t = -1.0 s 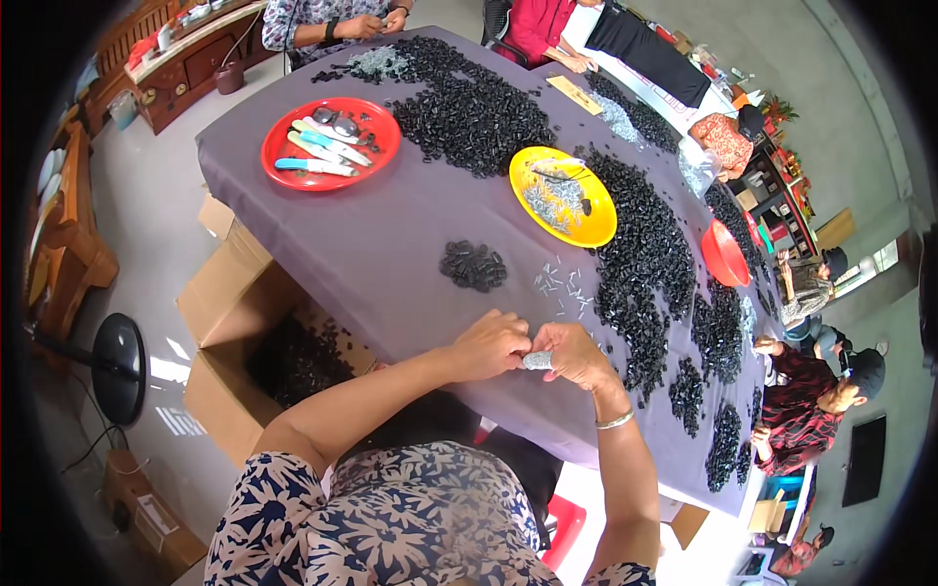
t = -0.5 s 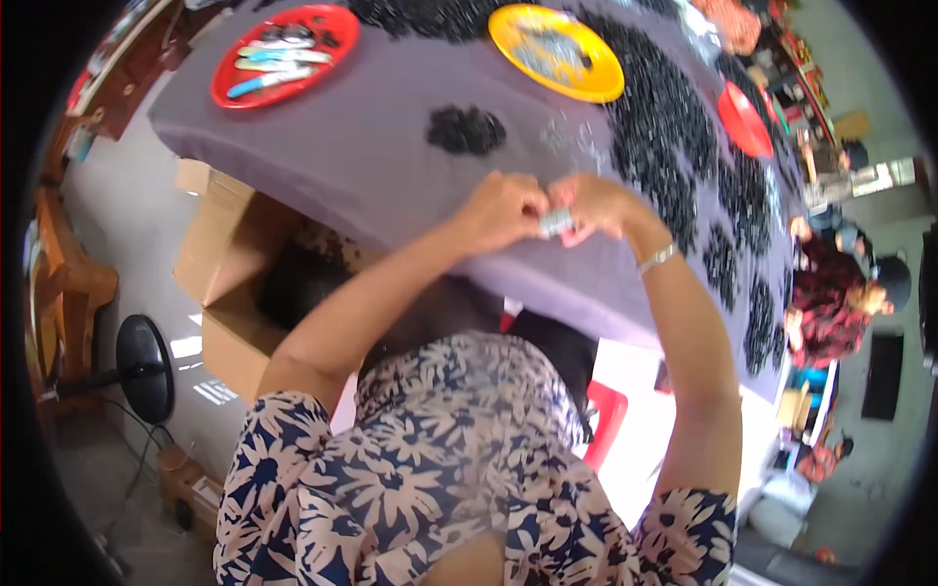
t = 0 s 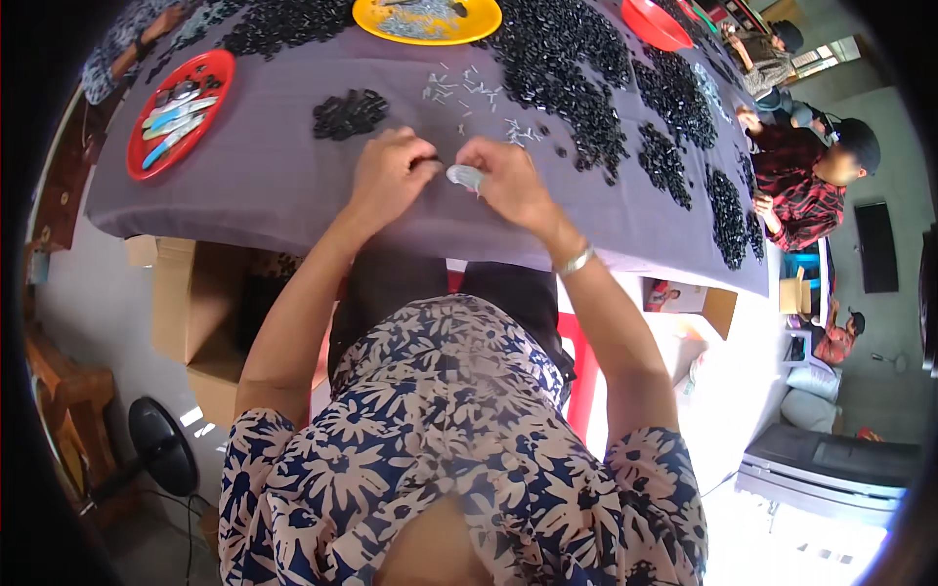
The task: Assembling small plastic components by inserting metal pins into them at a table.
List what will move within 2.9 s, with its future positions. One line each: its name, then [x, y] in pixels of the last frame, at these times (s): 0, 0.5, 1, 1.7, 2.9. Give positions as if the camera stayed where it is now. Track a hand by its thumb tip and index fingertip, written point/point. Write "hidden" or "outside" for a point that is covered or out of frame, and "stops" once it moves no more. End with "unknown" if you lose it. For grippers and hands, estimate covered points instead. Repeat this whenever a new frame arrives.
small black plastic component: [429, 161] [376, 107] stops
small black plastic component: hidden hidden hidden [573, 143] [452, 161]
left hand: [435, 169]/[429, 160] [401, 145]/[398, 133] [414, 150]/[410, 140] [415, 131]/[394, 174] [445, 186]/[450, 159]
right hand: [458, 182]/[462, 180] [608, 161]/[606, 150] [594, 148]/[583, 140] [580, 151]/[573, 145] [453, 173]/[451, 165]

